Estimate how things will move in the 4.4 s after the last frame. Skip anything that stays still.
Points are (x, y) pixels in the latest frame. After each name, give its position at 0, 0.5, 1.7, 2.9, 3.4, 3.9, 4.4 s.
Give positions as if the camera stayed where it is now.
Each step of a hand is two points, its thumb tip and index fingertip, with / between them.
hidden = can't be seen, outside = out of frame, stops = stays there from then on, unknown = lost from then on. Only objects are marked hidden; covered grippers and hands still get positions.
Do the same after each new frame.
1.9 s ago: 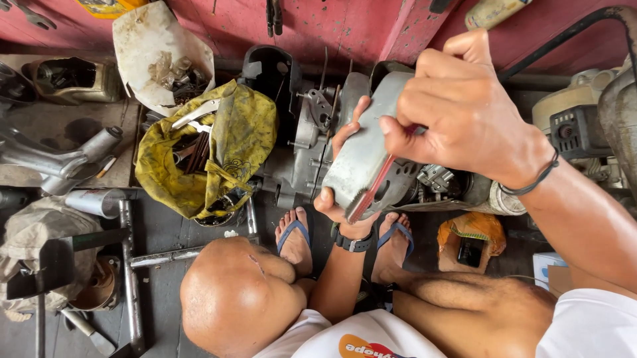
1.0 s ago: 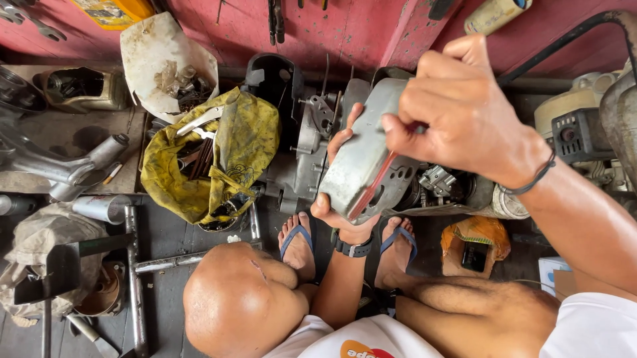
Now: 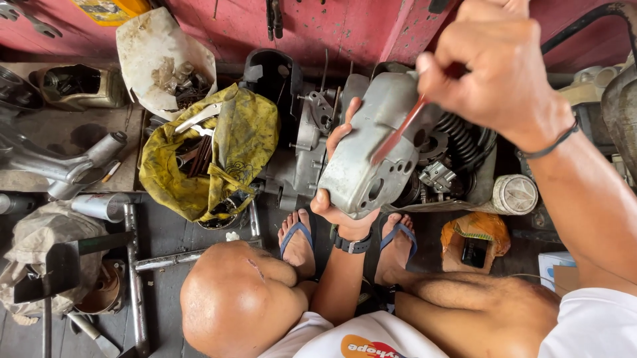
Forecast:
silver metal engine cover: (376, 143) (377, 142) (381, 148) (393, 147) (382, 147) stops
red toothbrush: (413, 113) (419, 108) (402, 145) (417, 123) (411, 155) (404, 173) (419, 136)
left hand: (328, 197)/(351, 130) (332, 197)/(352, 129) (335, 197)/(362, 128) (346, 199)/(372, 127) (338, 200)/(362, 130) stops
right hand: (421, 61)/(451, 82) (433, 55)/(462, 75) (404, 82)/(436, 103) (429, 63)/(462, 86) (421, 88)/(453, 112) (414, 105)/(446, 124) (431, 79)/(463, 101)

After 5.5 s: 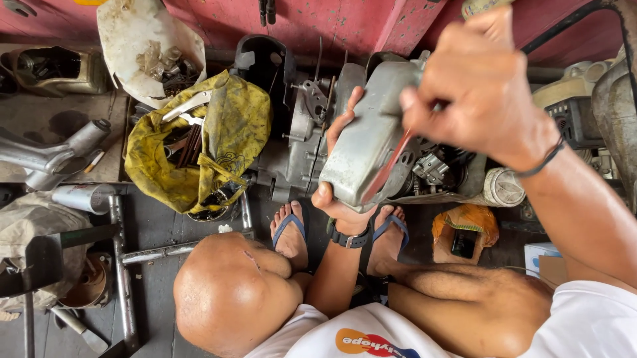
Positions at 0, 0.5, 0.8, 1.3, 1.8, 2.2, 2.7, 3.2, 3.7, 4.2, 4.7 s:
red toothbrush: (400, 147) (413, 119) (396, 159) (405, 131) (395, 149) (395, 153) (394, 164) (407, 126) (401, 143) (385, 171) (391, 165)
right hand: (406, 84)/(438, 106) (423, 64)/(455, 86) (401, 92)/(433, 114) (413, 73)/(445, 92) (398, 86)/(432, 107) (401, 82)/(434, 110) (398, 93)/(430, 117) (416, 70)/(449, 93) (406, 82)/(441, 104) (392, 96)/(426, 118) (396, 93)/(426, 115)

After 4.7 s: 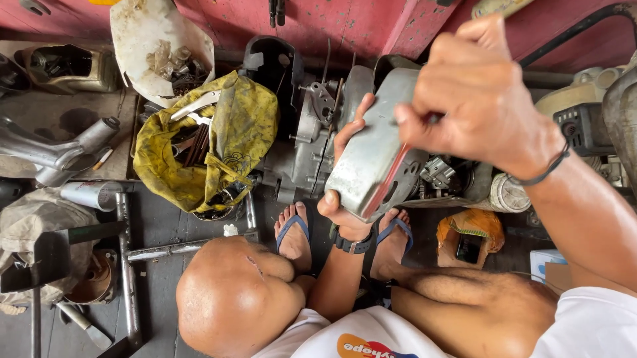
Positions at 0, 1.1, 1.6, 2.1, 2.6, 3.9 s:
red toothbrush: (395, 166) (390, 167) (400, 141) (407, 120) (408, 133) (413, 136)
right hand: (401, 94)/(431, 116) (399, 95)/(430, 117) (410, 78)/(440, 97) (418, 65)/(449, 86) (412, 79)/(443, 102) (426, 73)/(458, 102)

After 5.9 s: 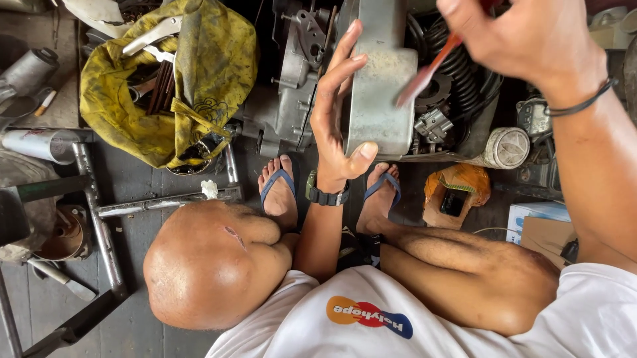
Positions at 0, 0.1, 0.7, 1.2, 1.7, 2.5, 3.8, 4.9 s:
silver metal engine cover: (382, 78) (381, 74) (511, 57) (479, 25) (392, 22) (366, 18) (370, 29) (352, 36)
red toothbrush: (441, 57) hidden hidden hidden (463, 26) (437, 16) (378, 103) (391, 104)
left hand: (384, 145)/(371, 63) (389, 142)/(368, 62) (524, 82)/outside (500, 65)/outside (332, 43)/(358, 29) (316, 45)/outside (315, 65)/outside (322, 77)/(323, 3)

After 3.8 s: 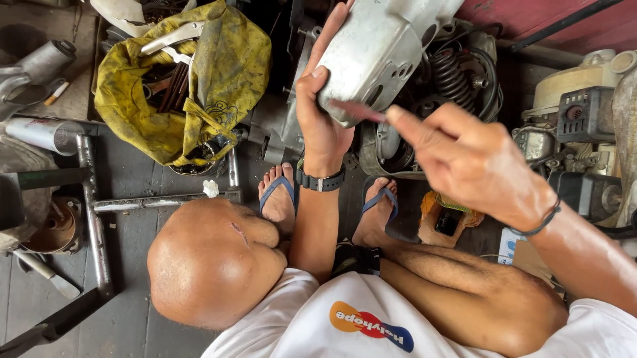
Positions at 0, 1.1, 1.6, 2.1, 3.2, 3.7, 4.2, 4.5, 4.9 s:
silver metal engine cover: (380, 48) (363, 53) (361, 55) (361, 56) (386, 51) (382, 56) (385, 54) (382, 57) (395, 54)
red toothbrush: (383, 117) (397, 120) (408, 106) (426, 74) (402, 89) (381, 125) (293, 232) (394, 73) (410, 80)
left hand: (326, 78)/(345, 13) (332, 90)/(337, 21) (332, 93)/(338, 26) (329, 93)/(335, 24) (326, 70)/(347, 18) (322, 79)/(346, 21) (323, 72)/(346, 21) (313, 72)/(339, 23) (325, 70)/(352, 25)
right hand: (428, 132)/(394, 106) (454, 133)/(410, 110) (464, 128)/(419, 103) (470, 110)/(435, 78) (439, 115)/(409, 88) (423, 133)/(389, 114) (362, 220)/(317, 196) (435, 103)/(414, 72) (444, 106)/(426, 75)

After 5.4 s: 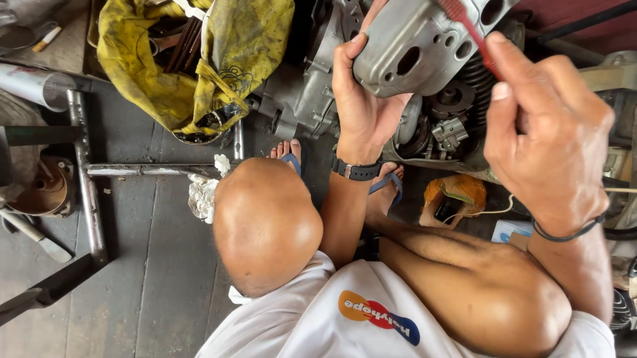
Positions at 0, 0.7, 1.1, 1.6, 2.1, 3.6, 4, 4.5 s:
silver metal engine cover: (426, 32) (421, 31) (403, 29) (411, 36) stops
red toothbrush: (481, 45) (471, 72) (482, 90) (460, 100) (482, 94) (462, 97) (476, 95) (467, 98)
left hand: (360, 43)/outside (385, 52)/(394, 1) (391, 55)/(364, 5) (401, 65)/(371, 9) (397, 66)/(366, 10) (401, 66)/(374, 11) stops
right hand: (503, 85)/(489, 43) (483, 91)/(477, 66) (482, 91)/(493, 86) (466, 100)/(477, 90) (477, 98)/(494, 85) (467, 97)/(482, 86) (467, 101)/(485, 86) (467, 106)/(481, 90)

